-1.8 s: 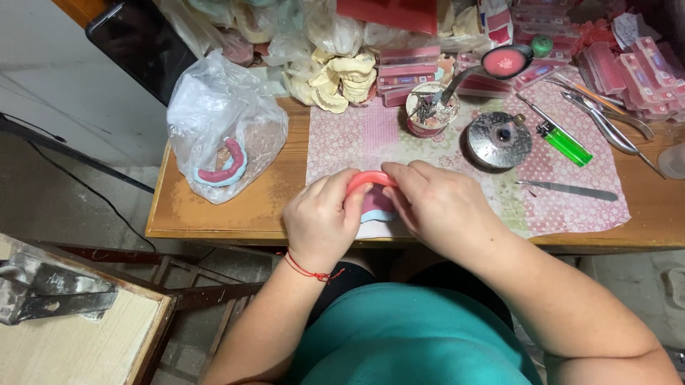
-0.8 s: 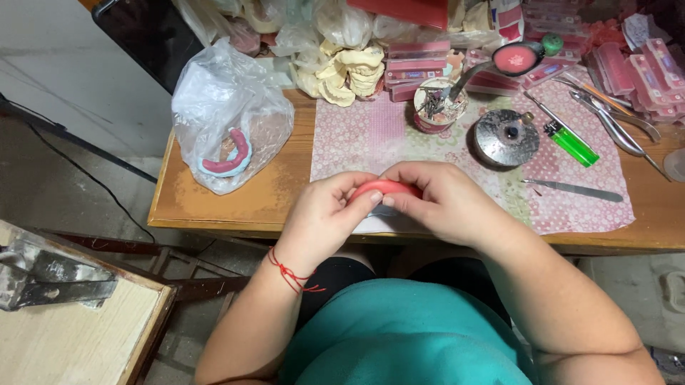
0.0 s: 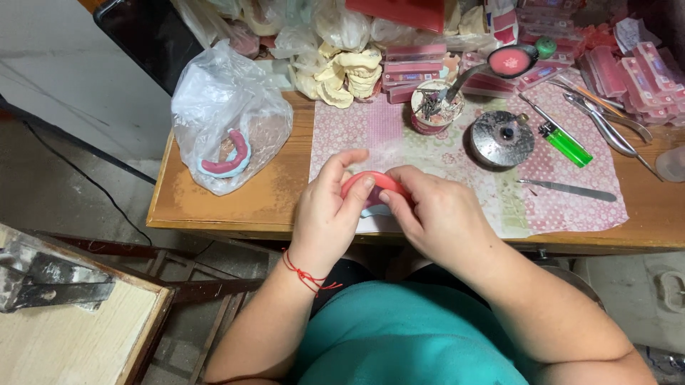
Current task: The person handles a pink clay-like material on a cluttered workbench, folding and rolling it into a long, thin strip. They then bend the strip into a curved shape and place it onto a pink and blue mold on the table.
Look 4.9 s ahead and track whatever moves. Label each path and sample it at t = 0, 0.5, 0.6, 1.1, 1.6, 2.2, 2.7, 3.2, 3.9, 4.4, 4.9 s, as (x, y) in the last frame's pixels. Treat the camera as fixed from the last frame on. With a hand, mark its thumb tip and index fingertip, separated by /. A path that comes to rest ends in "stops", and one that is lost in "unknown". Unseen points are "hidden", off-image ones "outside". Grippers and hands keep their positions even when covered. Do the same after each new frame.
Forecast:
long pink-red wax strip: (372, 178) (373, 170) (374, 170) (374, 177) (372, 177) (372, 177) (372, 185) (378, 182) (380, 176) (391, 176) (390, 176)
pink and blue dental mold: (375, 201) (375, 201) (375, 201) (375, 201) (375, 201) (375, 201) (372, 198) (380, 199) (381, 192) (387, 192) (388, 193)
left hand: (367, 178)/(367, 157) (370, 175)/(362, 154) (372, 174)/(364, 155) (362, 215)/(355, 165) (364, 214)/(368, 169) (365, 217)/(368, 166) (375, 217)/(372, 173) (379, 219)/(380, 166) (384, 215)/(375, 160) (384, 214)/(384, 162) (386, 211)/(383, 163)
right hand: (386, 196)/(386, 182) (382, 195)/(380, 167) (384, 195)/(385, 168) (389, 185)/(385, 170) (387, 186)/(385, 174) (388, 184)/(388, 176) (394, 183)/(398, 177) (387, 190)/(389, 170) (389, 180)/(401, 177) (402, 192)/(403, 169) (407, 192)/(404, 174)

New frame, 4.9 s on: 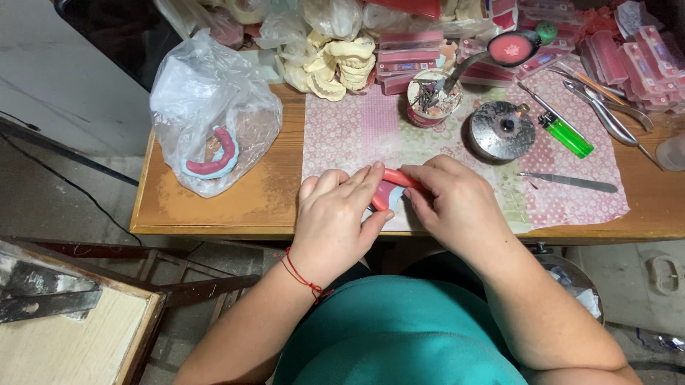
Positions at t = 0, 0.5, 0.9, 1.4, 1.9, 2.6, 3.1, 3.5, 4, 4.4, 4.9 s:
long pink-red wax strip: (390, 176) (391, 176) (410, 188) (454, 197) (435, 182) (432, 182) (434, 183) (428, 184) (448, 198) (446, 184) (364, 123)
pink and blue dental mold: (387, 194) (389, 191) (357, 166) (365, 166) stops
flat metal scalpel: (570, 182) (570, 182) (570, 182) (570, 182) (555, 187) (441, 195) (443, 196) (438, 194) (505, 184) (563, 176) (572, 164)
short pink-red wax piece: hidden hidden hidden hidden hidden hidden hidden hidden (471, 168) (455, 166) (385, 108)
left hand: (387, 214)/(383, 164) (393, 214)/(385, 162) (353, 192)/(339, 132) (448, 200)/(449, 196) (441, 191)/(426, 188) (435, 190)/(420, 188) (435, 191)/(420, 192) (434, 193)/(419, 191) (462, 215)/(460, 199) (452, 197)/(446, 187) (377, 143)/(374, 129)
right hand: (407, 192)/(403, 173) (406, 183)/(407, 175) (443, 193)/(443, 186) (543, 182)/(540, 164) (591, 201)/(577, 190) (469, 222)/(454, 201) (470, 225)/(455, 209) (465, 224)/(454, 209) (474, 220)/(460, 207) (577, 181)/(572, 172) (595, 168)/(593, 161)

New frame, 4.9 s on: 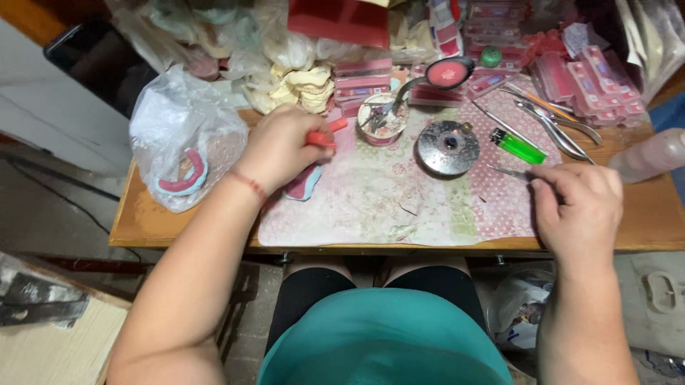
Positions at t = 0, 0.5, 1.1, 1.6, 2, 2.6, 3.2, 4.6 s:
long pink-red wax strip: (319, 139) (335, 187) (412, 176) (417, 172) (418, 176) (419, 181) (425, 188) (414, 182)
flat metal scalpel: (520, 174) (555, 175) stops
left hand: (332, 157)/(329, 145) (353, 200)/(349, 187) (418, 239)/(435, 156) (411, 170)/(422, 160) (412, 173)/(425, 167) (411, 172)/(426, 170) (418, 180)/(429, 181) (404, 173)/(419, 172)
right hand: (538, 177)/(535, 170) (433, 195)/(429, 193) (433, 190)/(444, 171) (422, 175)/(430, 159) (423, 179)/(428, 166) (422, 182)/(427, 166) (424, 191)/(434, 177) (420, 195)/(428, 181)

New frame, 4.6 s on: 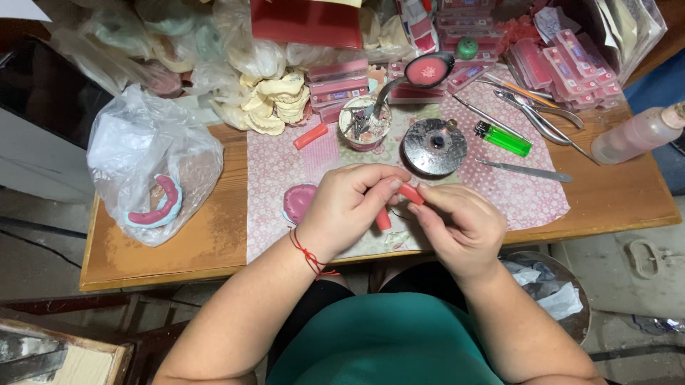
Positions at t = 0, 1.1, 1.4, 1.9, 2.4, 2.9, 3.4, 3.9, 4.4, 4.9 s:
long pink-red wax strip: (405, 191) (410, 179) (431, 146) (467, 125) (446, 135) (444, 137) (423, 124) (438, 137) (366, 184) (342, 189)
pink and blue dental mold: (300, 203) (300, 203) (300, 203) (300, 203) (355, 211) (354, 213) (354, 213) (354, 213) (354, 213) (353, 207)
left hand: (393, 183)/(409, 180) (407, 229)/(414, 166) (412, 229)/(404, 134) (344, 214)/(313, 139) (364, 232)/(362, 174) (425, 167)/(433, 152) (406, 152)/(413, 141) (422, 165)/(427, 153) (304, 192)/(303, 171) (342, 229)/(337, 182)
right hand: (413, 203)/(419, 189) (420, 209)/(433, 202) (447, 177)/(458, 169) (466, 152)/(486, 148) (454, 160)/(472, 154) (453, 157)/(463, 148) (461, 151)/(468, 148) (453, 156)/(462, 142) (389, 205)/(392, 200) (363, 204)/(365, 202)

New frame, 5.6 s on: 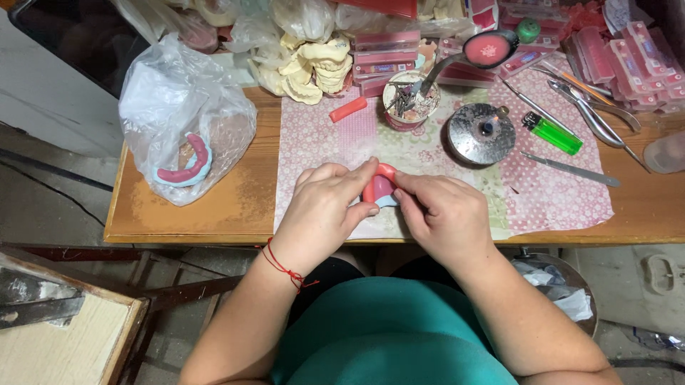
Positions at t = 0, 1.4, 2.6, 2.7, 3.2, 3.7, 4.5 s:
long pink-red wax strip: (382, 170) (380, 177) (378, 176) (381, 177) (382, 179) (379, 193) (380, 200)
left hand: (373, 208)/(376, 162) (382, 212)/(380, 164) (377, 213)/(378, 162) (381, 213)/(389, 159) (383, 212)/(389, 166) (387, 226)/(380, 169) (380, 211)/(382, 195)
right hand: (400, 188)/(394, 181) (388, 178)/(394, 173) (385, 175)/(395, 180) (384, 177)/(395, 179) (392, 183)/(405, 184) (393, 178)/(402, 170) (391, 215)/(394, 203)

